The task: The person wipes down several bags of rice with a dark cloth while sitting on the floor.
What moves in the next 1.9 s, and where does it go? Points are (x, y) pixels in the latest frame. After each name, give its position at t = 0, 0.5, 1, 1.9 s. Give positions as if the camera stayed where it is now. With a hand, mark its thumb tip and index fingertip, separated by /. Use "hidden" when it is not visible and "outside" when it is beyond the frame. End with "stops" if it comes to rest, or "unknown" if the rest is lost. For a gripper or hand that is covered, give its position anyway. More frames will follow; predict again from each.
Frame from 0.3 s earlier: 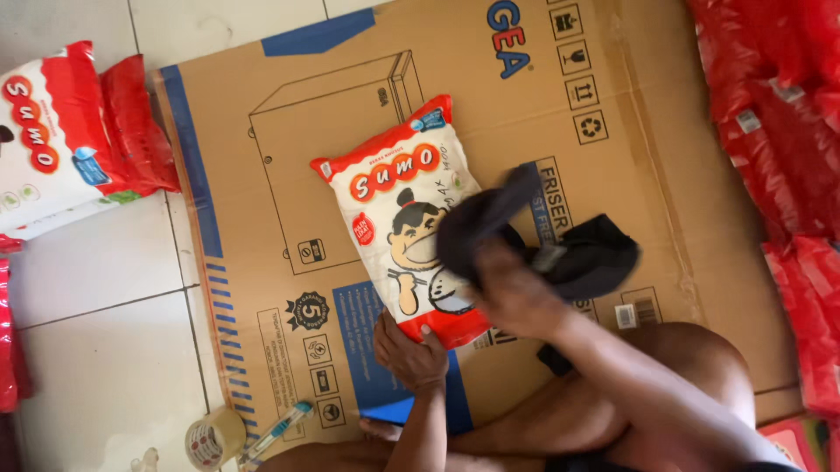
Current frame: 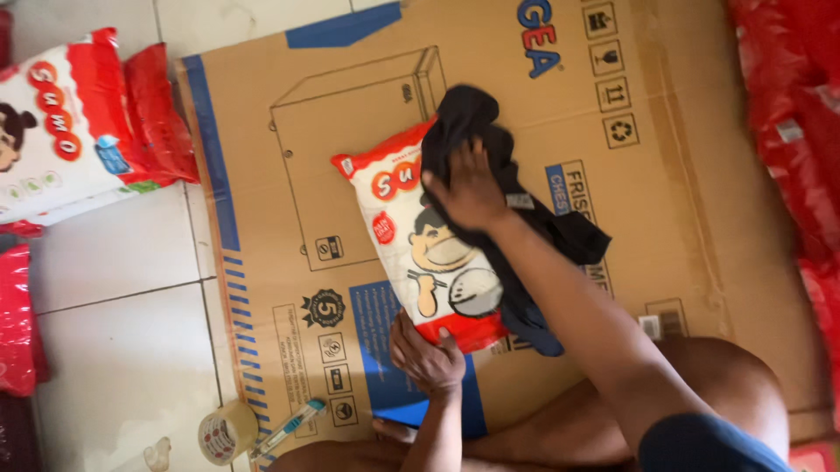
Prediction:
dark cloth: (505, 210) (541, 250) (502, 291) (469, 320)
left hand: (443, 337)/(405, 318) (446, 334)/(404, 315) (414, 319)/(405, 321) (308, 282)/(295, 280)
right hand: (424, 181)/(451, 149) (484, 229)/(499, 213) (435, 321)/(457, 292) (475, 382)/(446, 374)

